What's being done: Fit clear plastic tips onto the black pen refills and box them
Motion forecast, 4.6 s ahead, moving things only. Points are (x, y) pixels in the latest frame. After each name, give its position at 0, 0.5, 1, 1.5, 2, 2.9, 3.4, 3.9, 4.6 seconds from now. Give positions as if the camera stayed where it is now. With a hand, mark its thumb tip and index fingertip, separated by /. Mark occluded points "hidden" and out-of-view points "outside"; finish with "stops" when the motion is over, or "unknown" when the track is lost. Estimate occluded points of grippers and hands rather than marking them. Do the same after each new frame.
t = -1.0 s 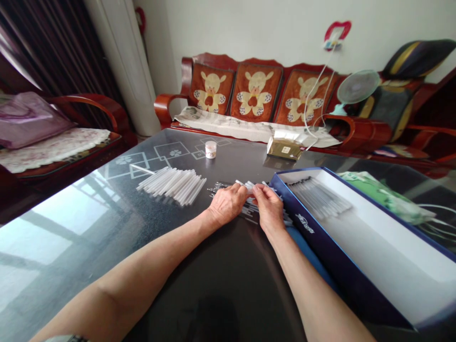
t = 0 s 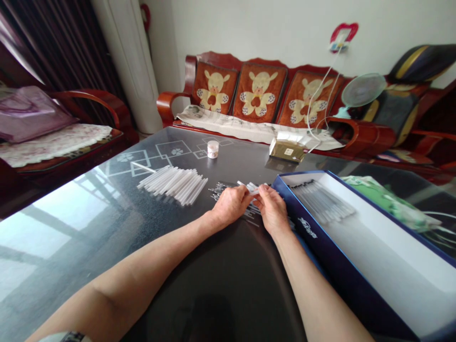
translucent plastic pen: (241, 196) (241, 194) (239, 194) (240, 195) (239, 197) (230, 191) (227, 190) (215, 183) (155, 165)
left hand: (253, 195)/(248, 199) (252, 197)/(247, 206) (249, 197)/(245, 200) (254, 195)/(251, 205) (249, 195)/(246, 200) (245, 189)/(240, 190) (247, 192)/(249, 191) (236, 182)/(233, 180) (164, 163)/(162, 168)
right hand: (260, 187)/(260, 188) (257, 191)/(259, 187) (255, 189)/(258, 189) (259, 189)/(259, 185) (257, 188)/(257, 188) (254, 185)/(249, 193) (254, 197)/(252, 202) (276, 193)/(274, 188) (257, 208)/(253, 202)

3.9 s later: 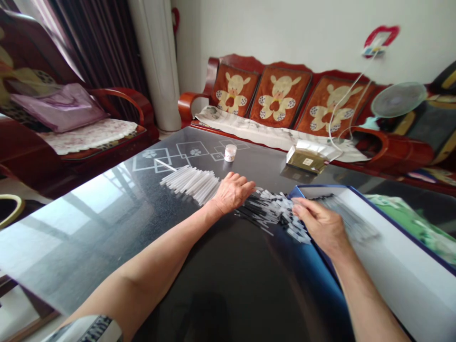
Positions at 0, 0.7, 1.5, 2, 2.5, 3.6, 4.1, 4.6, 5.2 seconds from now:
translucent plastic pen: (234, 188) (178, 165) hidden hidden hidden hidden hidden hidden hidden
translucent plastic pen: hidden hidden hidden hidden hidden (334, 206) (256, 206) (245, 194) (243, 195)
left hand: (255, 190)/(251, 187) (185, 163)/(183, 168) (246, 188)/(245, 189) (246, 186)/(246, 186) (245, 186)/(246, 186) (247, 187)/(247, 186) (270, 192)/(268, 200) (264, 202)/(263, 197) (264, 202)/(260, 198)
right hand: (295, 206)/(293, 200) (274, 218)/(270, 211) (275, 218)/(269, 212) (271, 192)/(269, 190) (299, 194)/(294, 191) (330, 206)/(329, 210) (253, 208)/(251, 206) (279, 203)/(273, 201) (272, 203)/(269, 200)

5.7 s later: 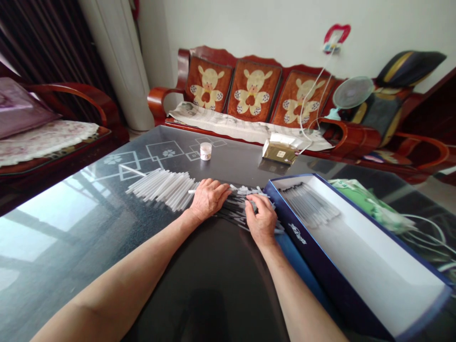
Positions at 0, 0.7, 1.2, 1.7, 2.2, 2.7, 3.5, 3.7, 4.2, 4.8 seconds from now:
translucent plastic pen: (212, 192) (212, 191) (215, 191) (218, 194) (211, 188) (213, 189) (211, 189) (210, 176) (223, 184) (224, 193)
left hand: (231, 192)/(228, 189) (231, 192)/(228, 189) (234, 196)/(232, 193) (235, 199)/(236, 194) (233, 195)/(231, 192) (234, 197)/(233, 194) (233, 191)/(238, 184) (223, 172)/(224, 164) (215, 176)/(216, 171) (238, 197)/(234, 195)
right hand: (251, 201)/(247, 198) (248, 189)/(245, 189) (242, 194)/(238, 194) (243, 197)/(240, 196) (249, 196)/(247, 196) (240, 198)/(236, 196) (241, 199)/(238, 195) (246, 197)/(241, 190) (247, 197)/(243, 190) (246, 193)/(244, 191)

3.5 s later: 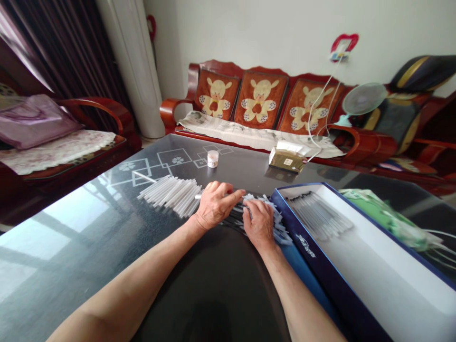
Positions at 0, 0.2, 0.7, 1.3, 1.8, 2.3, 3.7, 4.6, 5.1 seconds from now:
translucent plastic pen: (217, 197) (216, 185) (229, 192) (230, 201) (230, 202) (233, 203) (193, 193) hidden hidden
left hand: (239, 200)/(244, 193) (229, 181)/(230, 173) (221, 184)/(222, 179) (243, 205)/(240, 203) (245, 204)/(239, 207) (249, 208)/(244, 211) (208, 193)/(205, 194) (224, 193)/(224, 194) (225, 194)/(224, 194)
right hand: (247, 208)/(243, 203) (251, 205)/(247, 198) (252, 206)/(248, 199) (251, 202)/(250, 199) (250, 198)/(246, 198) (253, 198)/(248, 200) (249, 206)/(247, 201) (274, 225)/(272, 222) (283, 235)/(278, 228)

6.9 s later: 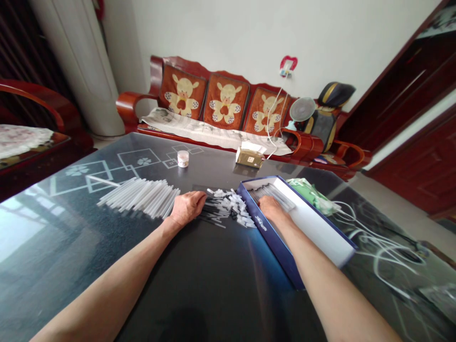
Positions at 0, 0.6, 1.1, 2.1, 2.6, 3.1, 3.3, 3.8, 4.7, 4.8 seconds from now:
translucent plastic pen: (265, 200) (226, 192) (207, 207) (200, 197) stops
left hand: (205, 197)/(205, 197) (210, 193)/(213, 190) (222, 196)/(223, 197) (217, 203)/(218, 197) (216, 202)/(215, 198) stops
right hand: (257, 206)/(258, 210) (222, 198)/(221, 201) (203, 212)/(203, 216) (222, 200)/(220, 201) (220, 202)/(220, 199) (220, 201)/(219, 199) (220, 201)/(221, 197) (221, 201)/(221, 197) (221, 201)/(221, 198) (222, 200)/(219, 203)

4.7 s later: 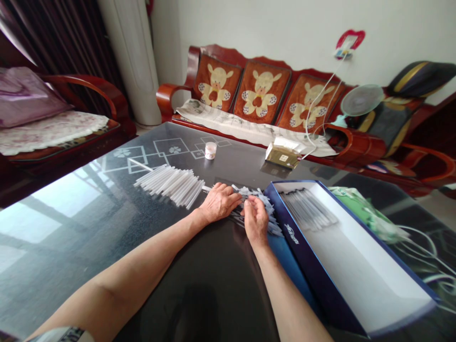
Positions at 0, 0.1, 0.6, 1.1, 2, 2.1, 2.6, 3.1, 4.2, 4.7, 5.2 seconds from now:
translucent plastic pen: (224, 193) (224, 193) (224, 193) (224, 193) (220, 192) (219, 192) (223, 193) (228, 200) (209, 167) (234, 190) (229, 196)
left hand: (242, 202)/(239, 198) (241, 202)/(239, 198) (242, 203)/(240, 198) (242, 203)/(239, 198) (239, 199)/(237, 196) (238, 199)/(237, 196) (240, 202)/(240, 198) (246, 212)/(249, 207) (223, 165)/(225, 157) (229, 177)/(222, 176) (242, 204)/(242, 198)
right hand: (247, 201)/(247, 198) (248, 200)/(244, 202) (248, 200)/(243, 203) (247, 201)/(242, 202) (266, 218)/(263, 213) (263, 218)/(260, 215) (258, 218)/(257, 212) (259, 216)/(256, 213) (239, 213)/(237, 211) (248, 208)/(245, 199) (257, 207)/(253, 202)

